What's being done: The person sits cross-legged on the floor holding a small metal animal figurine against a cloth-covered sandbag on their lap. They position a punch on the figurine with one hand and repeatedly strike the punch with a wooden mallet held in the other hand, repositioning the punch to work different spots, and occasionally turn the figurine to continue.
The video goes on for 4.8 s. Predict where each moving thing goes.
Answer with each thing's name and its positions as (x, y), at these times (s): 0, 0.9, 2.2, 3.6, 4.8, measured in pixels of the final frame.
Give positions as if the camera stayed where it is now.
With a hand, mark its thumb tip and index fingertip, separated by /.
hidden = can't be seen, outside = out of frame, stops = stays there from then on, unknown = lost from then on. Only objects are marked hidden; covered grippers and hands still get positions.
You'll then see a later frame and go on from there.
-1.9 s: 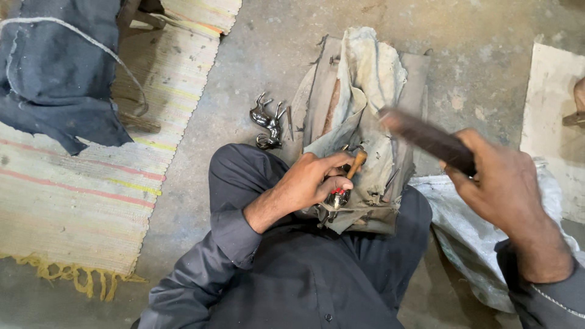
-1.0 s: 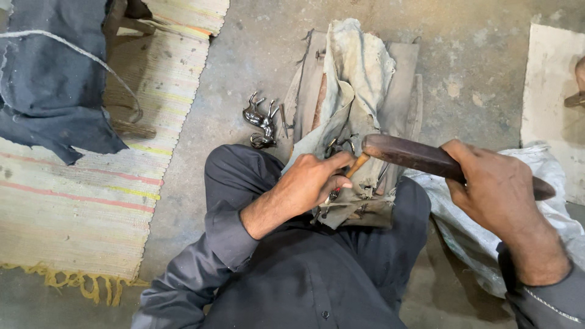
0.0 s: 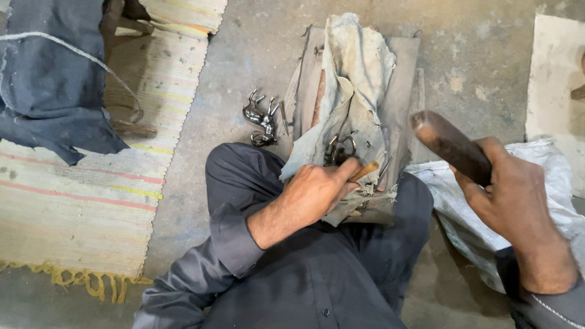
dark wooden mallet stick: (460, 154) (453, 159) (454, 179) hidden hidden
wooden-handled punch: (362, 173) (346, 172) (337, 163) (290, 178) (321, 226)
shiny metal deer figurine: (336, 154) (332, 183) (334, 184) (334, 177) (373, 176)
thin cloth strap: (358, 197) (358, 197) (358, 197) (358, 197) (348, 218)
left hand: (358, 188)/(351, 171) (348, 189)/(340, 169) (340, 180)/(338, 156) (288, 186)/(295, 179) (327, 236)/(322, 225)
right hand: (458, 171)/(471, 154) (455, 171)/(445, 148) (454, 192)/(452, 169) (418, 240)/(426, 243) (378, 202)/(371, 171)

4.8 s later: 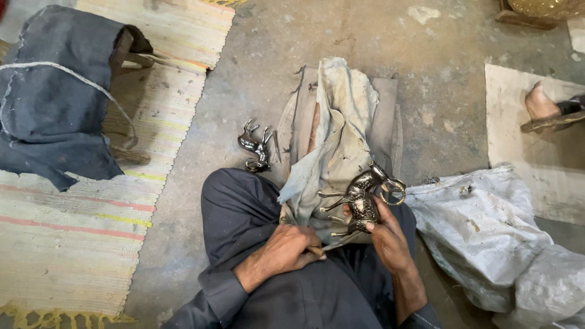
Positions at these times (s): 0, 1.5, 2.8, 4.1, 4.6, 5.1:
wooden-handled punch: (314, 250) hidden (340, 219) (304, 242) (299, 231) hidden
shiny metal deer figurine: (363, 199) (403, 166) (400, 173) stops
shiny metal deer figurine: (255, 148) (255, 147) (331, 211) (341, 193) (330, 195) (325, 195)
thin cloth strap: (340, 242) (344, 238) hidden hidden (324, 229) (316, 215)
left hand: (321, 260)/(315, 250) (255, 149)/(251, 148) (351, 213)/(351, 229) (298, 240)/(306, 232) (311, 237)/(309, 227) (314, 221)/(309, 201)
right hand: (368, 225)/(359, 196) (389, 162)/(411, 153) (303, 233)/(323, 198) (337, 212)/(343, 182) (324, 217)/(328, 185) (318, 218)/(325, 183)

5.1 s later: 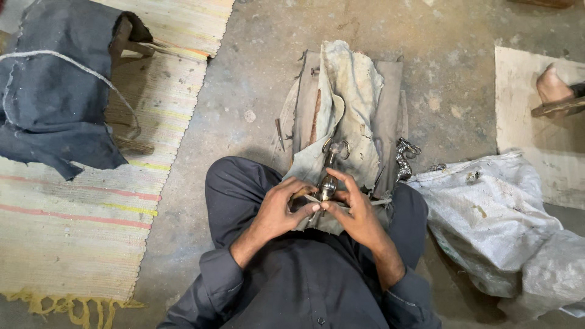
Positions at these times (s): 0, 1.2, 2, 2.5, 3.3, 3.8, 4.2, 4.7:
dark wooden mallet stick: (420, 270) hidden (445, 222) (429, 152) (443, 150) (412, 162) (434, 146) (441, 141)
wooden-handled punch: hidden (301, 163) (341, 169) stops
thin cloth strap: (320, 203) (349, 206) stops
left hand: (318, 208)/(313, 188) (306, 172)/(308, 161) (341, 185)/(337, 167) stops
right hand: (322, 205)/(329, 170) (410, 248)/(431, 250) (432, 233)/(430, 221) (437, 172)/(428, 149) (436, 160)/(442, 145) (405, 184)/(415, 172) (427, 159)/(422, 130) (431, 153)/(431, 129)

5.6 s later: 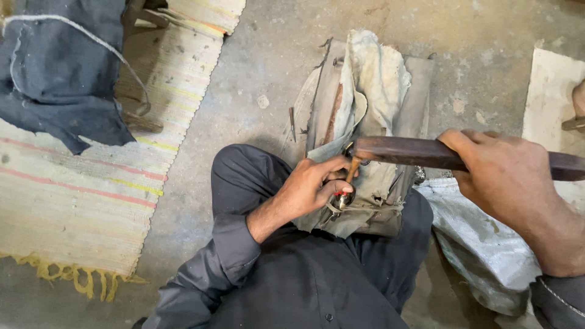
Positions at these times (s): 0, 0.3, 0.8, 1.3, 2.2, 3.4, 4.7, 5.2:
dark wooden mallet stick: (466, 156) (472, 167) (461, 135) (468, 152) (469, 163) (470, 162) (456, 183) (505, 174)
wooden-handled punch: (352, 171) (343, 167) (358, 167) (357, 165) (345, 162) (368, 179) (373, 185) (364, 172)
shiny metal deer figurine: (341, 194) (342, 193) (343, 193) (343, 192) (343, 193) (350, 161) (348, 164) (340, 193)
left hand: (351, 187)/(351, 168) (347, 182)/(348, 162) (358, 183)/(355, 164) (356, 182)/(355, 163) (351, 181)/(348, 162) (364, 194)/(363, 175) (360, 198)/(363, 181) (361, 191)/(359, 172)
right hand: (460, 164)/(453, 141) (458, 176)/(443, 150) (448, 157)/(466, 140) (452, 160)/(457, 141) (456, 173)/(450, 153) (465, 186)/(468, 170) (468, 197)/(475, 182) (462, 193)/(480, 191)

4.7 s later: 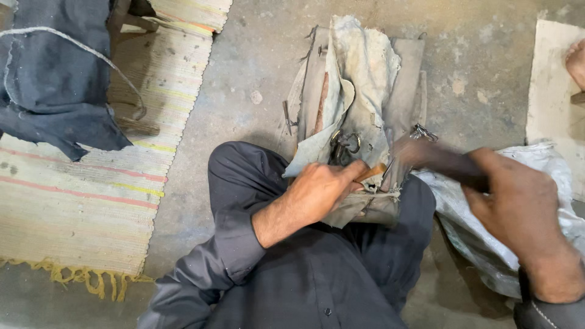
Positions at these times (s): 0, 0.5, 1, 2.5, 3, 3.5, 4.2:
dark wooden mallet stick: (454, 165) (505, 153) (434, 158) (461, 145) (472, 157) (470, 171) (447, 226)
wooden-handled punch: (368, 174) (357, 161) (355, 159) (354, 157) (359, 162) (361, 177) (323, 159)
shiny metal deer figurine: (342, 154) (334, 184) (335, 183) (337, 174) (339, 148) (342, 154) (337, 180)
left hand: (356, 187)/(358, 170) (356, 180)/(352, 161) (353, 174)/(352, 155) (355, 176)/(349, 157) (357, 180)/(350, 163) (359, 186)/(353, 170) (331, 174)/(330, 152)
right hand: (468, 180)/(473, 163) (461, 175)/(480, 173) (437, 177)/(445, 157) (454, 158)/(463, 138) (461, 164)/(459, 145) (457, 174)/(463, 157) (430, 217)/(436, 219)

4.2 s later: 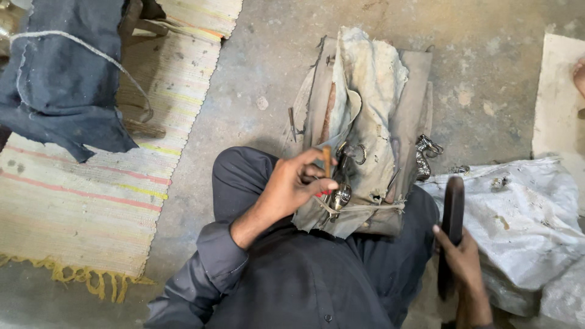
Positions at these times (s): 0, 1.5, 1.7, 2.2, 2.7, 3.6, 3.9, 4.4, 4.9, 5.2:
dark wooden mallet stick: (450, 238) (480, 157) (481, 186) (419, 297) hidden hidden hidden hidden hidden hidden
wooden-handled punch: (327, 167) (359, 180) (350, 177) (294, 171) (300, 180) (303, 199) (314, 203) (329, 209) (314, 235) (315, 241)
shiny metal deer figurine: (340, 189) (345, 164) (342, 187) (342, 187) (340, 180) (320, 190) (344, 209) (376, 204) (346, 193) (344, 191)
thin cloth strap: (356, 207) (356, 207) (356, 207) (356, 207) (314, 198) hidden hidden hidden (328, 232) (339, 236)
left hand: (335, 182)/(334, 161) (354, 196)/(354, 177) (353, 193)/(352, 173) (303, 186)/(299, 172) (299, 191)/(301, 182) (325, 204)/(307, 198) (342, 242)/(335, 218) (325, 216)/(328, 204) (312, 242)/(319, 229) (325, 244)/(326, 234)
right hand: (433, 228)/(439, 230) (469, 175)/(485, 158) (473, 202)/(471, 176) (412, 257)/(418, 265) (328, 193)/(351, 165) (359, 174)/(376, 158) (344, 202)/(355, 175) (377, 200)/(391, 165) (345, 187)/(356, 160) (340, 186)/(351, 156)

